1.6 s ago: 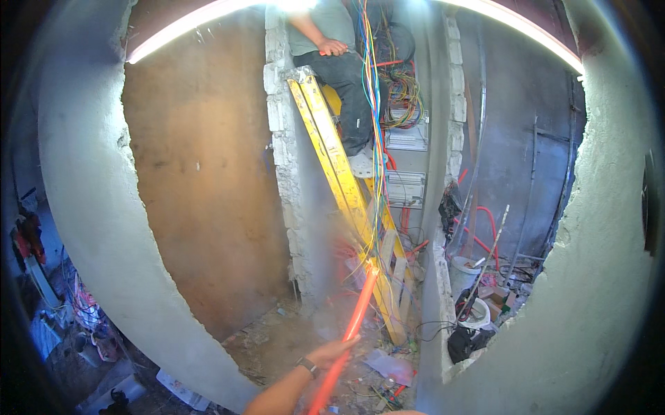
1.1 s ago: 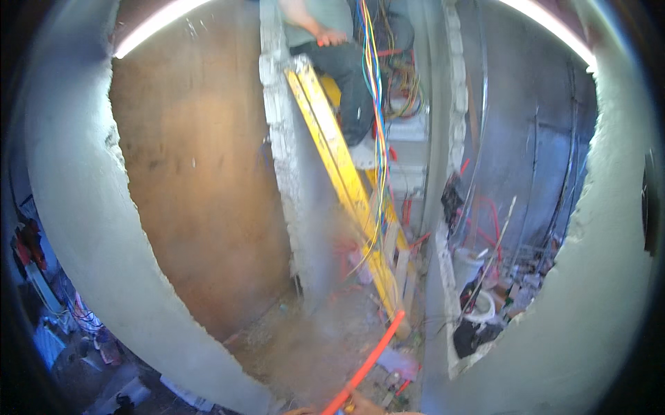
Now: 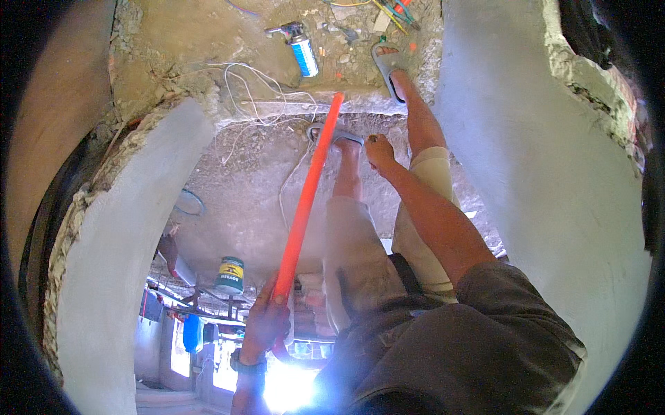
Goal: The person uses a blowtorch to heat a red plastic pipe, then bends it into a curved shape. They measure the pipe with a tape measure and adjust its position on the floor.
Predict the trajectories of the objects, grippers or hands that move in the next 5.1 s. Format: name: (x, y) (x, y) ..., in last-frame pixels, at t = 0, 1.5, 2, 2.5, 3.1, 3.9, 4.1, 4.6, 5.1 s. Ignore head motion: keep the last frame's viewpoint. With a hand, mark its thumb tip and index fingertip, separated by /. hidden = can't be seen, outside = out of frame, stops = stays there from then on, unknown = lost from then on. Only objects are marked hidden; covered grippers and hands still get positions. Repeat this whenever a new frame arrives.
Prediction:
bent red plastic pipe: (292, 254) (286, 232) (320, 226) (346, 222) (282, 266) (310, 325) (315, 330) (298, 401) outside
yellow and black screwdriver: hidden (370, 122) (374, 112) (375, 112) (379, 78) (378, 97) (401, 173) hidden hidden
left hand: (282, 299)/(277, 277) (259, 268)/(270, 258) (304, 271)/(301, 254) (331, 281)/(321, 262) (277, 335)/(270, 311) (318, 393)/(296, 374) (308, 380)/(291, 368) (310, 369)/(294, 354) (305, 351)/(290, 342)
right hand: (367, 143)/(370, 147) (366, 130)/(370, 124) (376, 120)/(380, 120) (376, 118)/(381, 118) (371, 88)/(377, 89) (331, 119)/(350, 105) (386, 143)/(391, 116) outside unknown

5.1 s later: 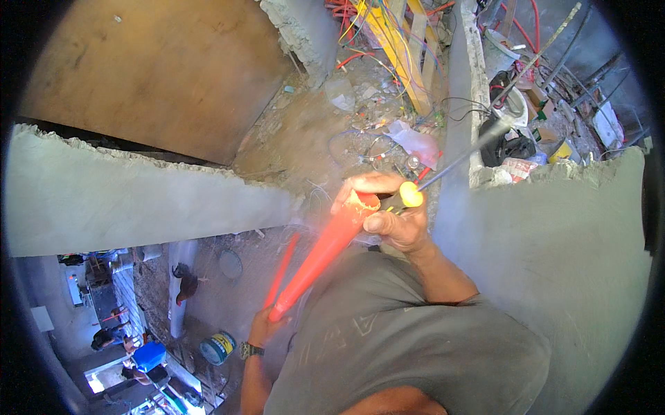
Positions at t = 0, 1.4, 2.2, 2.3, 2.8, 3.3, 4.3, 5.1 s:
bent red plastic pipe: (306, 275) (329, 282) (320, 269) (319, 266) (311, 262) (297, 247) (280, 315) (246, 283)
yellow and black screwdriver: (412, 194) (408, 170) (422, 157) (417, 154) (385, 159) (390, 167) (374, 207) (399, 239)
left hand: (290, 319)/(283, 313) (304, 318)/(296, 318) (300, 311)/(291, 311) (297, 312)/(289, 312) (293, 324)/(292, 317) (282, 294)/(274, 291) (214, 331)/(221, 335) (208, 221)/(194, 212)
right hand: (369, 221)/(363, 185) (401, 184)/(381, 195) (399, 163)/(398, 166) (394, 161)/(393, 163) (361, 171)/(360, 176) (372, 171)/(377, 174) (363, 188)/(371, 193) (400, 220)/(401, 223)

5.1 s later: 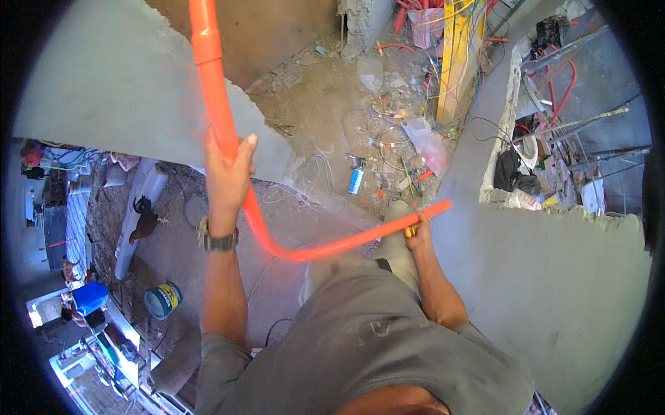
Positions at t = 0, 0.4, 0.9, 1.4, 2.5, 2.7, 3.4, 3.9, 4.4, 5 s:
bent red plastic pipe: (262, 237) (293, 213) (322, 190) (329, 170) (323, 164) stops
yellow and black screwdriver: (409, 230) (419, 258) (412, 224) (380, 211) (366, 183) hidden hidden hidden hidden hidden
left hand: (253, 141)/(231, 125) (296, 138)/(282, 131) (298, 118)/(312, 117) (301, 121)/(323, 105) (291, 189)/(288, 182) (277, 218)/(274, 215) (296, 176)/(306, 160) (364, 183)/(363, 172) (363, 178)/(364, 173) (368, 183)/(367, 171)
right hand: (417, 213)/(416, 215) (429, 236)/(427, 238) (418, 205)/(416, 207) (388, 199)/(382, 199) (360, 177)/(360, 178) (353, 173)/(352, 175) (347, 186)/(337, 166) (357, 190)/(342, 181) (350, 187)/(346, 178) (359, 192)/(347, 177)

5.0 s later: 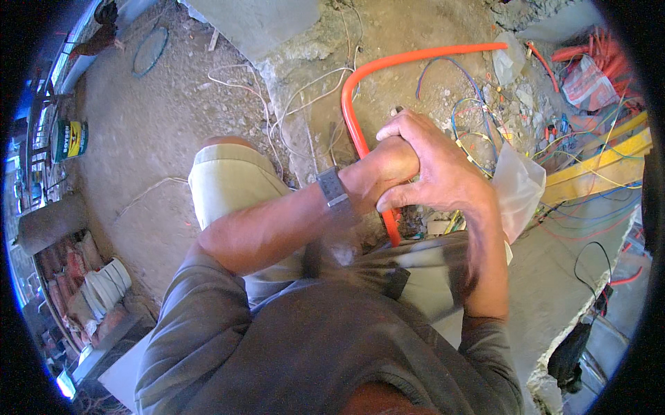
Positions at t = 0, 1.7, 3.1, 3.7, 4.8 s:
left hand: (422, 195)/(443, 167) (430, 141)/(426, 116) (396, 150)/(402, 131) (355, 173)/(359, 157) (385, 88)/(413, 115)
right hand: (384, 201)/(387, 136) (407, 135)/(404, 76) (467, 189)/(473, 187) (450, 236)/(451, 236) (453, 225)/(456, 226)

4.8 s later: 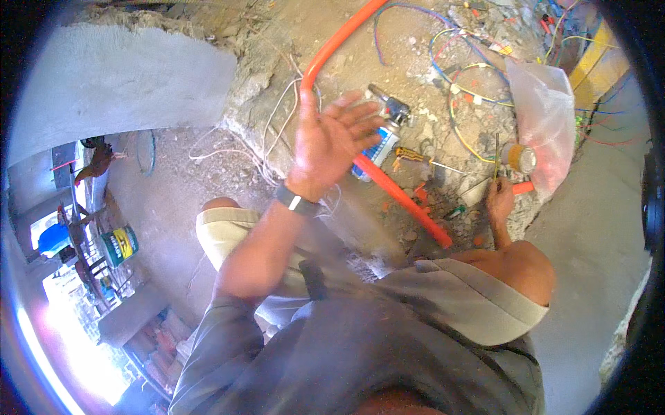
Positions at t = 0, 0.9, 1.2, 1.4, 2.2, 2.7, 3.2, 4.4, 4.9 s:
bent red plastic pipe: (309, 79) (309, 79) (303, 78) (270, 34) (253, 20) (297, 55) (286, 53) stops
yellow hacksaw blade: (497, 166) (500, 194) (514, 195) (533, 184) (68, 334) (160, 244) (192, 237) (220, 223) (221, 220)
left hand: (305, 92)/(359, 96) (398, 204)/(403, 211) (415, 189)/(420, 188) (410, 178)/(409, 178) (281, 63)/(312, 64) (288, 60)/(315, 64) (273, 65)/(300, 65) (280, 65)/(310, 69) (278, 61)/(307, 70)
right hand: (494, 180)/(499, 178) (483, 211)/(480, 217) (489, 213)/(486, 218) (521, 185)/(514, 187) (450, 175)/(448, 136) (374, 189)/(377, 153) (347, 182)/(345, 145) (339, 177)/(328, 143) (338, 184)/(328, 144)

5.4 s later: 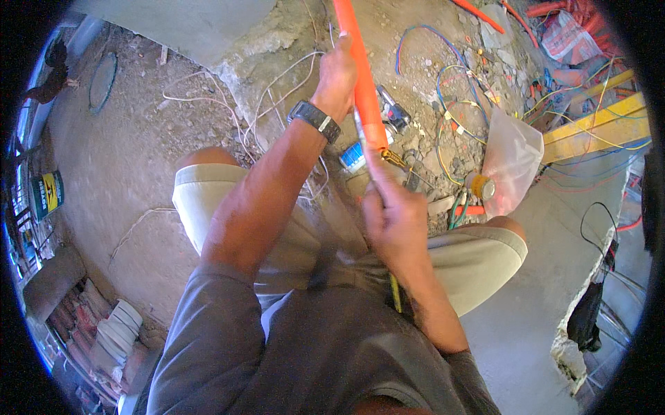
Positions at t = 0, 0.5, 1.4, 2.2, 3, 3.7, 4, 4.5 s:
bent red plastic pipe: (350, 26) (336, 30) (537, 18) (633, 119) (580, 34) (549, 71) (527, 79) (484, 89)
yellow hacksaw blade: (377, 197) (426, 200) (525, 246) (532, 270) (515, 240) (521, 228) (517, 251) (457, 246)
left hand: (347, 33)/(364, 53) (340, 45)/(345, 58) (556, 62)/(540, 63) (620, 178)/(616, 158) (544, 98)/(530, 61) (528, 103)/(520, 112) (503, 118)/(498, 131) (458, 121)/(457, 134)
right hand: (374, 191)/(372, 151) (429, 170)/(428, 151) (543, 220)/(539, 197) (567, 250)/(553, 238) (548, 204)/(531, 183) (547, 204)/(542, 185) (542, 217)/(534, 198) (460, 244)/(447, 227)

